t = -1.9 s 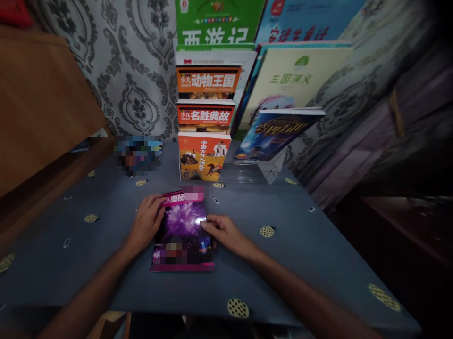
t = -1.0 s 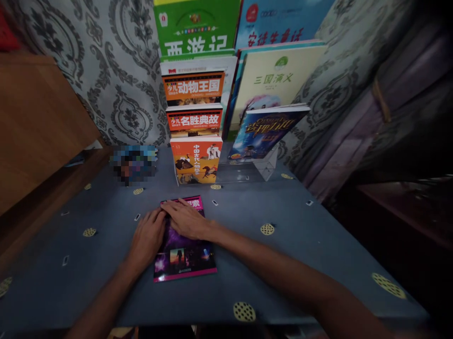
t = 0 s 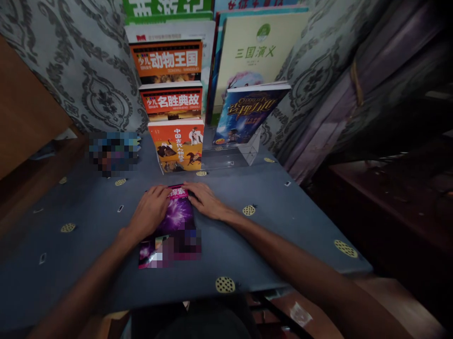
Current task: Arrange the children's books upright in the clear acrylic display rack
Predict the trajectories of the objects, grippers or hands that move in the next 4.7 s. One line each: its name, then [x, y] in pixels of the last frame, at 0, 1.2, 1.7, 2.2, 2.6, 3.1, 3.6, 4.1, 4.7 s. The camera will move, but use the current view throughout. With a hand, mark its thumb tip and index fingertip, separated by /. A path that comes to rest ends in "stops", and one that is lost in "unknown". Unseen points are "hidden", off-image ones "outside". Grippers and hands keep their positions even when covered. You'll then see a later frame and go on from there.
left hand: [169, 197]/[174, 193] [172, 190]/[183, 185] [174, 189]/[186, 184] [182, 193]/[186, 185] [184, 195]/[186, 185] [187, 205]/[187, 196] [188, 207]/[188, 197] [188, 224]/[191, 206] [198, 253]/[189, 210]
right hand: [188, 197]/[180, 188] [196, 197]/[180, 193] [194, 200]/[180, 199] [193, 206]/[181, 203] [198, 215]/[183, 215] [198, 214]/[184, 216] [198, 227]/[188, 235] [202, 222]/[191, 234] [194, 243]/[187, 238]

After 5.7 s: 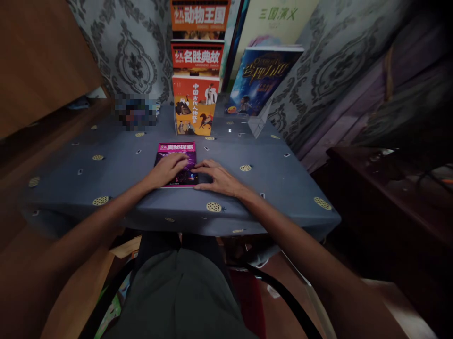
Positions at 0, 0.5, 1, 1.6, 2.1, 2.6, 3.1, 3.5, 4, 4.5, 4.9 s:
left hand: [188, 160]/[190, 161] [195, 178]/[195, 165] [172, 162]/[167, 149] [167, 167]/[169, 152] [169, 165]/[169, 150] [173, 163]/[168, 150] [174, 156]/[170, 145] [174, 158]/[170, 146] [170, 157]/[167, 148] [165, 143]/[168, 148] [168, 147]/[170, 146]
right hand: [193, 187]/[188, 173] [193, 188]/[187, 173] [193, 187]/[188, 172] [147, 160]/[156, 147] [154, 155]/[166, 146] [179, 154]/[185, 144] [178, 154]/[185, 144] [176, 168]/[183, 153] [177, 176]/[185, 158] [179, 175]/[187, 155] [184, 169]/[195, 147]

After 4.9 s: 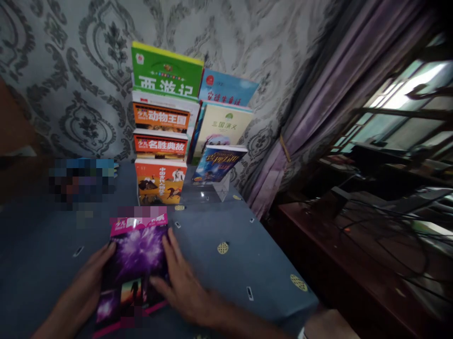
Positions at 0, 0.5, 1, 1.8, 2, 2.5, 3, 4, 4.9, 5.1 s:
purple book with pink title band: [136, 268] [138, 256] [139, 228] [152, 221] [150, 221] [149, 221] [168, 216] [213, 194] [216, 151] [219, 150]
left hand: [126, 244]/[129, 236] [114, 238]/[124, 234] [120, 242]/[125, 228] [136, 246]/[134, 229] [138, 238]/[133, 215] [135, 234]/[134, 218] [155, 224]/[150, 211] [201, 193]/[203, 189] [205, 155]/[208, 151] [205, 154]/[207, 148]
right hand: [150, 282]/[163, 235] [157, 259]/[156, 250] [164, 239]/[161, 234] [172, 227]/[167, 223] [174, 228]/[167, 223] [176, 227]/[169, 224] [194, 219]/[185, 217] [235, 194]/[225, 195] [232, 158]/[226, 156] [232, 158]/[226, 154]

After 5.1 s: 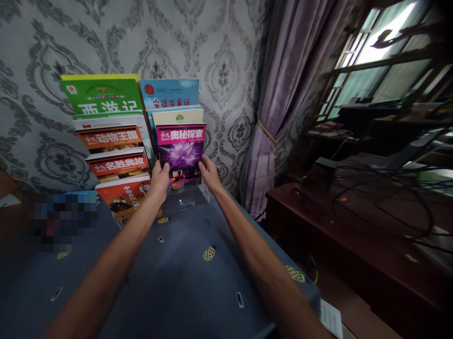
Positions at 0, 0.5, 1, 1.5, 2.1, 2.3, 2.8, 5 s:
purple book with pink title band: [181, 155] [184, 153] [183, 157] [181, 163] [183, 166] stops
left hand: [168, 163]/[170, 157] [169, 162]/[171, 154] [169, 167]/[170, 164] [169, 172]/[167, 166] [170, 176]/[167, 170] [173, 178]/[167, 170] [175, 181]/[167, 171] [174, 184]/[164, 170]
right hand: [196, 160]/[192, 157] [199, 157]/[195, 153] [199, 160]/[196, 154] [201, 165]/[198, 162] stops

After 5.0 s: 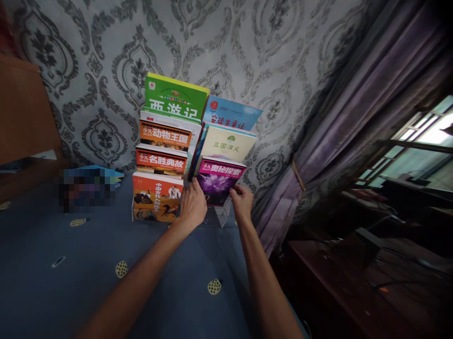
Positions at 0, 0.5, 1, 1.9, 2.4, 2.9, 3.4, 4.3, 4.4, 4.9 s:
black book with blue trim: [85, 195] [85, 195] [85, 195] [85, 195] [85, 195] [85, 195] [85, 195] [74, 213] [72, 227] [100, 291]
left hand: [200, 195]/[195, 178] [201, 195]/[195, 177] [200, 196]/[194, 178] [201, 196]/[194, 177] [199, 198]/[194, 177] [209, 275]/[232, 251] outside [69, 231]/[83, 217] [64, 248]/[81, 231] [99, 325]/[103, 302]
right hand: [231, 188]/[228, 185] [230, 188]/[227, 184] [230, 188]/[227, 185] [231, 188]/[228, 186] [231, 190]/[228, 187] [231, 193]/[231, 185] [217, 223]/[217, 221] [175, 255]/[167, 259] [174, 256]/[167, 259] [146, 269]/[132, 273]

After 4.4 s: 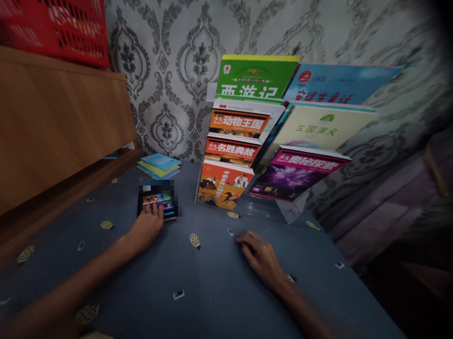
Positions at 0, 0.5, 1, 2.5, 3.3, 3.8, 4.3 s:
black book with blue trim: [157, 202] [185, 255] stops
left hand: [154, 217]/[162, 207] [189, 280]/[187, 263] [165, 220]/[172, 209] [194, 241]/[200, 229] [202, 267]/[210, 257] [203, 302]/[216, 286] [192, 297]/[217, 298]
right hand: [243, 243]/[235, 245] [220, 248]/[208, 248] [164, 245]/[163, 236] [207, 228]/[198, 218] [206, 230]/[199, 220] [200, 234]/[198, 220] [201, 236]/[195, 226]

